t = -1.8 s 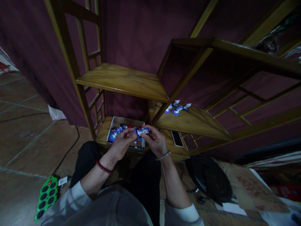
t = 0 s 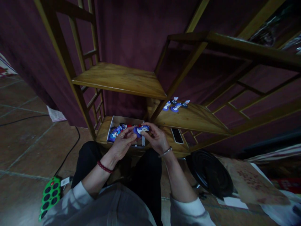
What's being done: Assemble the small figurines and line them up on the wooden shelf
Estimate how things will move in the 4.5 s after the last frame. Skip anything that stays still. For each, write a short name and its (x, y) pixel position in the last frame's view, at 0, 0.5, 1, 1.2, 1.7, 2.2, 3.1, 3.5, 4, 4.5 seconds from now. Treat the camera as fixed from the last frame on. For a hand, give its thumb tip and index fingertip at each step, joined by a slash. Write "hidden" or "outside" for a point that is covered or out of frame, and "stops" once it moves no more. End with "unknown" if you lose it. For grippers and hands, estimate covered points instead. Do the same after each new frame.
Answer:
left hand: (137, 135)/(137, 127) (137, 132)/(136, 127) (133, 131)/(133, 126) stops

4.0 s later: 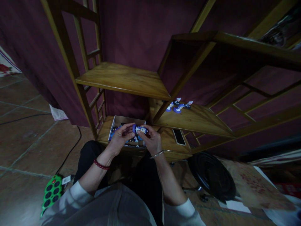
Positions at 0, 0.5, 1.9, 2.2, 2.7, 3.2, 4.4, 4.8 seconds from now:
small white and purple figurine with round base: (140, 129) (139, 129) (133, 130) (132, 131) (132, 131) (133, 131) (133, 134) (132, 133)
left hand: (136, 134)/(135, 124) (135, 134)/(134, 125) (128, 132)/(128, 131) (128, 132)/(128, 132) (129, 133)/(130, 132) (130, 132)/(131, 131) (132, 134)/(133, 134) (129, 135)/(131, 134)
right hand: (138, 131)/(140, 128) (138, 132)/(138, 127) (132, 132)/(132, 126) (132, 132)/(131, 127) (133, 133)/(131, 128) (132, 133)/(131, 127) (132, 135)/(129, 130) (131, 136)/(129, 130)

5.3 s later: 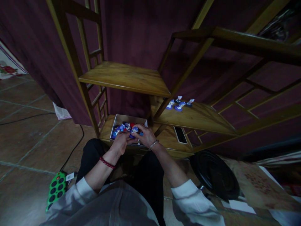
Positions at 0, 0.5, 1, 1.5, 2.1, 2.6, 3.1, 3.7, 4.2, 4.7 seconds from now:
small white and purple figurine with round base: (135, 131) (135, 130) (135, 129) (135, 130) (136, 131) (136, 129) (137, 130) (138, 131) (142, 130) (148, 132)
left hand: (132, 132)/(133, 132) (132, 132)/(134, 131) (133, 131)/(135, 130) (132, 131)/(134, 130) (133, 133)/(135, 132) (134, 130)/(135, 128) (136, 132)/(135, 130) (137, 133)/(134, 132) (140, 134)/(140, 132) (147, 135)/(147, 133)
right hand: (133, 133)/(132, 129) (133, 133)/(133, 128) (134, 132)/(133, 126) (135, 133)/(134, 127) (135, 133)/(134, 129) (136, 132)/(135, 126) (137, 132)/(136, 127) (138, 133)/(138, 128) (143, 133)/(142, 128) (148, 134)/(148, 130)

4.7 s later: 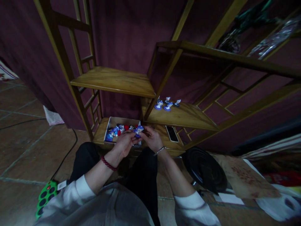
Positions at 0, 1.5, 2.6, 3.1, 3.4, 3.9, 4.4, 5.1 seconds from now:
small white and purple figurine with round base: (139, 131) (165, 128) (179, 122) (184, 118) (185, 114) (184, 112) (184, 109) (182, 108)
left hand: (137, 133)/(137, 132) (165, 132)/(166, 130) (179, 131)/(179, 124) (181, 130)/(184, 120) (181, 127)/(188, 119) (182, 127)/(185, 118) (186, 124)/(185, 115) (187, 121)/(183, 116)
right hand: (139, 133)/(139, 129) (165, 131)/(163, 128) (180, 123)/(179, 121) (185, 119)/(183, 118) (186, 116)/(184, 114) (185, 113)/(183, 112) (184, 111)/(183, 110) (182, 109)/(181, 108)

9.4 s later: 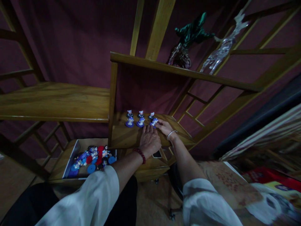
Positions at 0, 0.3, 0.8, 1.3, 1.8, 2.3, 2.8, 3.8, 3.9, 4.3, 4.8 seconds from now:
left hand: (159, 137)/(155, 130) (159, 137)/(155, 129) (159, 137)/(155, 130) (159, 137)/(155, 130) (159, 137)/(154, 130) (158, 137)/(154, 129) (157, 139)/(157, 132) (153, 155)/(160, 153) (152, 158)/(159, 154) (139, 167)/(144, 162) (112, 173)/(115, 172)
right hand: (154, 125)/(152, 123) (153, 125)/(152, 124) (154, 125)/(152, 124) (154, 125)/(153, 124) (154, 125)/(153, 125) (154, 125)/(153, 124) (159, 128)/(158, 123) (158, 144)/(155, 140) (157, 148)/(153, 143) (142, 160)/(137, 154) (115, 171)/(112, 162)

